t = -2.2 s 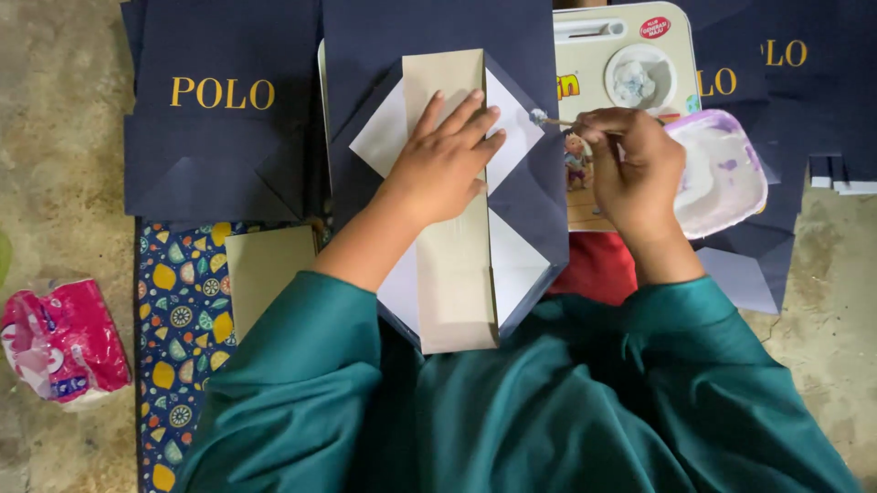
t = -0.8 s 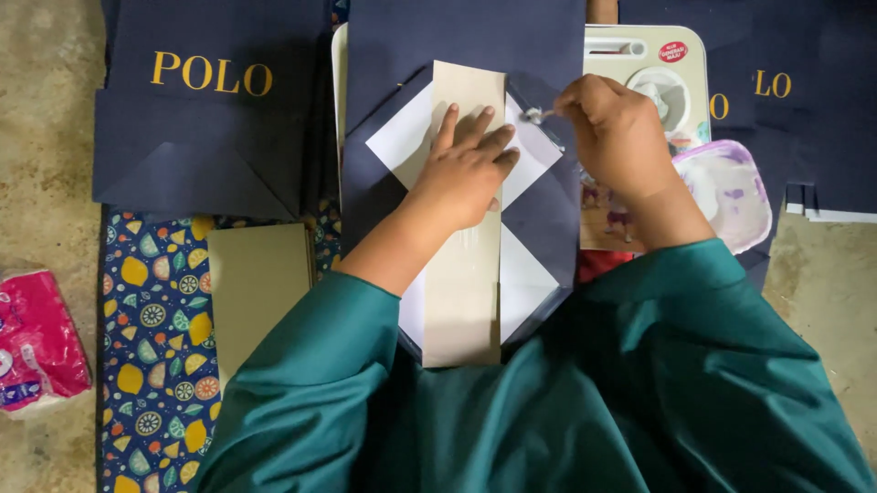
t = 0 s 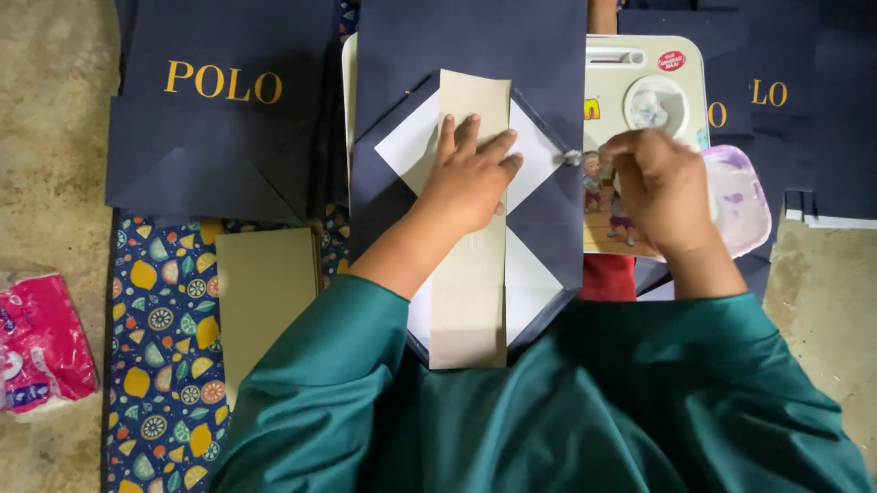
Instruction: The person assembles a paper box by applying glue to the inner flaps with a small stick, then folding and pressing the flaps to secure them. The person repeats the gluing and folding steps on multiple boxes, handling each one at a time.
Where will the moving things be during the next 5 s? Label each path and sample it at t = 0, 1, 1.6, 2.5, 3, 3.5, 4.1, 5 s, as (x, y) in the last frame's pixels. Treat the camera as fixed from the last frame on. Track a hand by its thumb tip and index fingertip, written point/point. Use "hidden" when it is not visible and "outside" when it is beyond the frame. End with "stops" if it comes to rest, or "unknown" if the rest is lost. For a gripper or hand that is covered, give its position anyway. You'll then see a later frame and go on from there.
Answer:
small glue stick applicator: (593, 155) (459, 81) (693, 100) (749, 167) (523, 76) (467, 65) (512, 73) (394, 106)
right hand: (620, 153)/(608, 153) (480, 75)/(478, 82) (760, 106)/(751, 104) (792, 168)/(779, 162) (555, 69)/(543, 66) (494, 53)/(480, 56) (534, 60)/(519, 57) (413, 86)/(410, 92)

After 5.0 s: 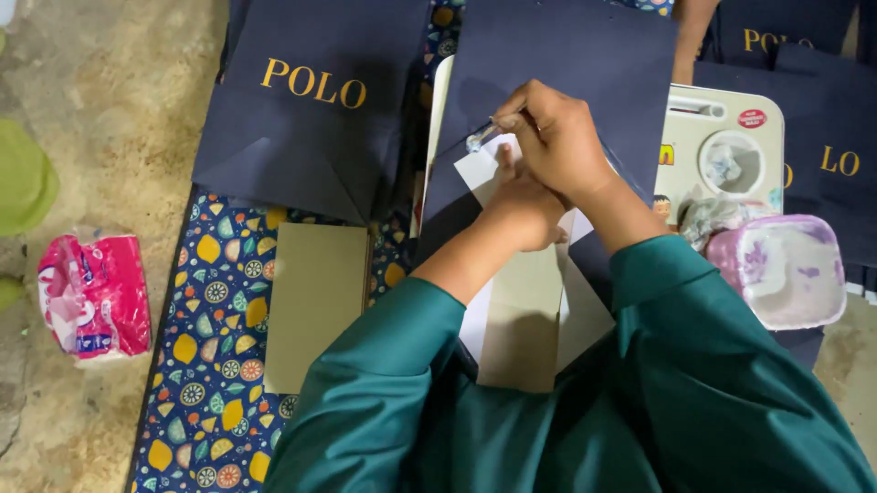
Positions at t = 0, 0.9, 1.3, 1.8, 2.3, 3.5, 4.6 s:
small glue stick applicator: (488, 130) (520, 111) (526, 108) (463, 150) (495, 120) (518, 117) (811, 287)
left hand: (566, 239)/(573, 202) (562, 240)/(587, 196) (564, 240)/(588, 194) (567, 236)/(555, 220) (567, 238)/(575, 203) (565, 237)/(586, 192) (504, 264)/(503, 226)
right hand: (509, 115)/(506, 119) (559, 94)/(545, 92) (547, 99)/(535, 100) (475, 140)/(468, 146) (526, 100)/(513, 104) (552, 105)/(540, 109) (825, 308)/(828, 307)

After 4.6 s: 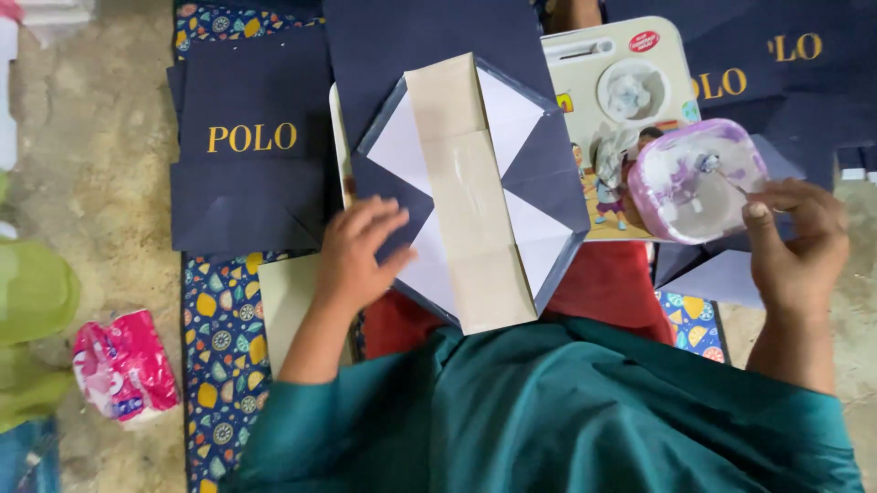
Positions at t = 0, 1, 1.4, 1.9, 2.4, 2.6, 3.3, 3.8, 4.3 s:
navy POLO paper bag: (455, 140) (455, 123) (452, 123) (455, 126) stops
left hand: (415, 246)/(406, 211) (421, 239)/(408, 209) (419, 243)/(411, 213) (386, 202)/(377, 164) (385, 187)/(360, 108) (387, 189)/(370, 122) (394, 189)/(409, 182) (434, 194)/(439, 165) (441, 207)/(442, 164)
right hand: (751, 202)/(756, 200) (487, 262)/(485, 213) (487, 236)/(491, 176) (517, 101)/(513, 58) (517, 125)/(505, 43) (520, 126)/(512, 59) (532, 146)/(520, 132) (503, 160)/(501, 128) (487, 190)/(498, 130)

